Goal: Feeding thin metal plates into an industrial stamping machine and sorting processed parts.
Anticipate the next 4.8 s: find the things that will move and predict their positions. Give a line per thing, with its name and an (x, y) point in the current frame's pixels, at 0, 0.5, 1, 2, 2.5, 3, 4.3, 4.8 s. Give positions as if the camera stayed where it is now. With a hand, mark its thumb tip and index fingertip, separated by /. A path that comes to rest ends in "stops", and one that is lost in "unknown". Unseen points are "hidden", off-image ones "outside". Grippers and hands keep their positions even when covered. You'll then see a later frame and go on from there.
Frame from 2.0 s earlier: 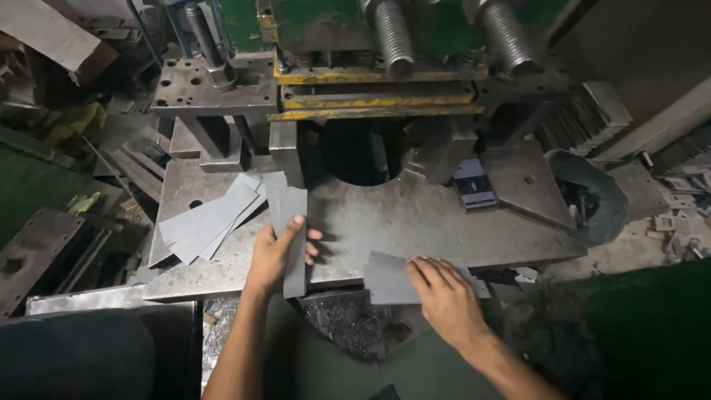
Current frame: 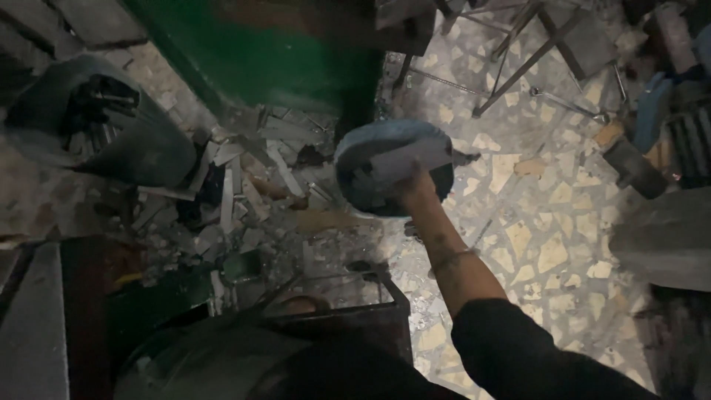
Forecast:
right hand: (417, 162)/(411, 162) (388, 160)/(386, 162) (240, 194)/(239, 193) outside outside outside outside outside

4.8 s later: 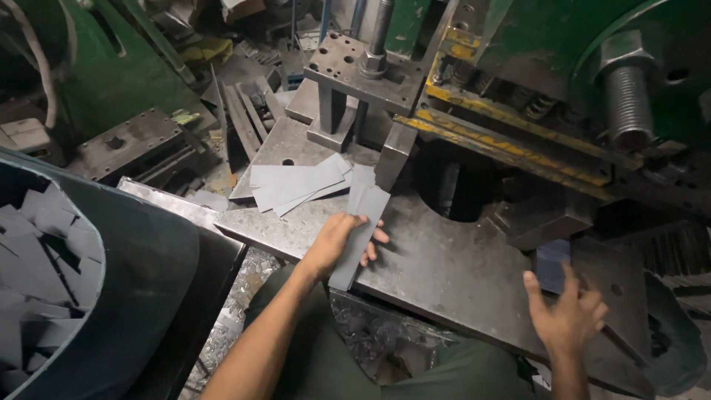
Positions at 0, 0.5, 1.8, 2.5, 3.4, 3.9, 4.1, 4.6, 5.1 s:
thin grey metal plate: hidden hidden hidden (380, 246) (499, 138) (509, 142) (515, 144) (503, 178) (491, 213)
left hand: (361, 220)/(378, 225) (366, 218)/(379, 224) (369, 219)/(381, 223) (388, 229)/(374, 229) (395, 215)/(380, 227) (397, 215)/(382, 226) (397, 217)/(382, 228) stops
right hand: (527, 282)/(567, 269) (529, 282)/(562, 279) (535, 267)/(588, 257) (381, 245)/(386, 243) (511, 148)/(514, 151) (525, 150)/(525, 165) (527, 148)/(528, 165) (520, 151)/(525, 163) (487, 221)/(484, 225)

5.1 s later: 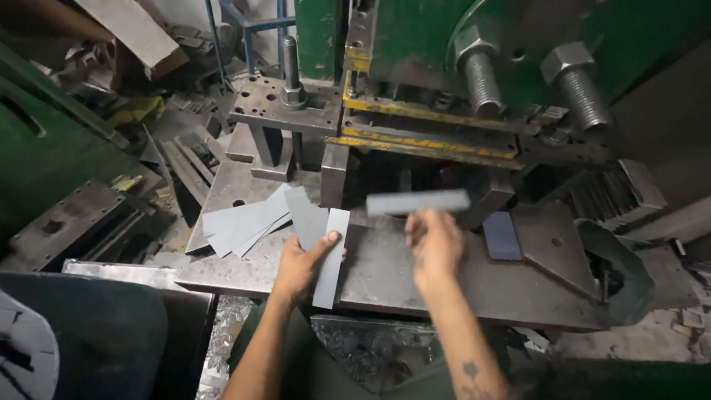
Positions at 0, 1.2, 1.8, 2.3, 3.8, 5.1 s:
thin grey metal plate: (418, 202) (416, 267) (416, 267) (416, 267) hidden hidden
thin grey metal plate: hidden (422, 176) (427, 134) (428, 133) (428, 269) (428, 269)
left hand: (342, 232)/(331, 241) (333, 229)/(333, 238) (336, 231)/(337, 238) (335, 229)/(335, 236) (315, 223)/(323, 228) (313, 223)/(305, 218)
right hand: (423, 209)/(421, 214) (426, 186)/(435, 191) (435, 143)/(437, 142) (442, 139)/(447, 145) (375, 291)/(377, 287) (382, 218)/(383, 217)

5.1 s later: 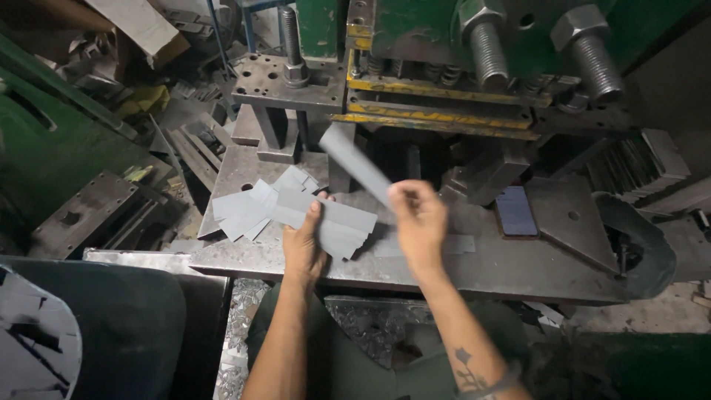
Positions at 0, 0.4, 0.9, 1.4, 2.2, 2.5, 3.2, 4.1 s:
thin grey metal plate: (362, 169) (421, 176) (443, 107) (444, 104) (449, 103) (450, 104) (445, 104) (429, 231)
right hand: (390, 194)/(391, 192) (386, 179)/(396, 185) (427, 118)/(416, 125) (440, 116)/(429, 122) (447, 112)/(437, 140) (446, 113)/(436, 141) (442, 114)/(451, 119) (350, 218)/(354, 212)

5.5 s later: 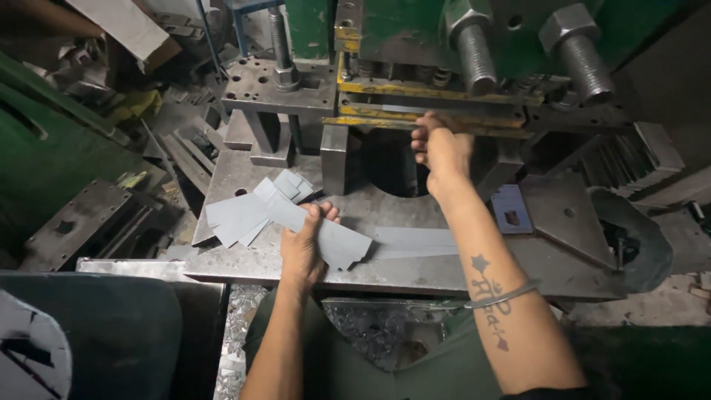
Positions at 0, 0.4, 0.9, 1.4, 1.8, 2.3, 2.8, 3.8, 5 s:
thin grey metal plate: (429, 111) (428, 110) (435, 110) (428, 157) (422, 203) (427, 242) stops
thin grey metal plate: hidden hidden hidden hidden hidden hidden (362, 195) (426, 114) (437, 107)
right hand: (425, 121)/(423, 119) (431, 116)/(425, 133) (431, 114)/(426, 137) (431, 114)/(431, 121) (417, 207)/(421, 213) (341, 250)/(356, 230) (391, 201)/(392, 202) (423, 124)/(414, 127) (440, 114)/(429, 131)

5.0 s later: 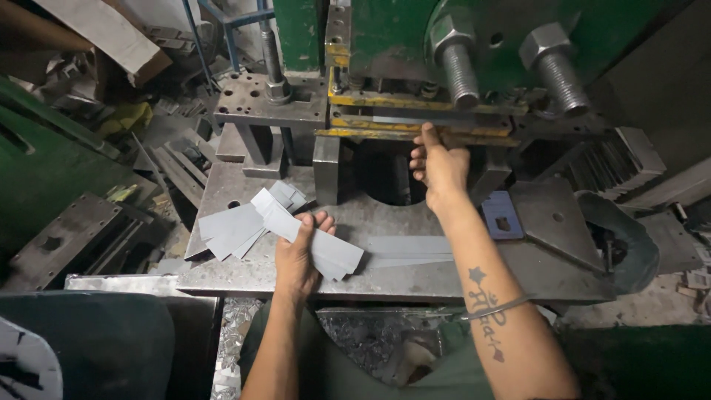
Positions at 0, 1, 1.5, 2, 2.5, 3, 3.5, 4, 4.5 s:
thin grey metal plate: (422, 121) (415, 170) (412, 198) (415, 249) (403, 247) stops
thin grey metal plate: hidden hidden hidden hidden hidden (393, 177) (427, 129) (421, 124) (418, 122)
left hand: (308, 214)/(309, 215) (310, 215)/(309, 214) (309, 215)/(309, 214) (311, 223)/(311, 211) (325, 224)/(314, 216) stops
right hand: (429, 125)/(418, 142) (428, 127)/(421, 144) (417, 201)/(421, 208) (391, 231)/(387, 239) (351, 217)/(352, 207) (392, 176)/(399, 185) (427, 131)/(437, 138) (423, 126)/(413, 134) (428, 127)/(420, 137)

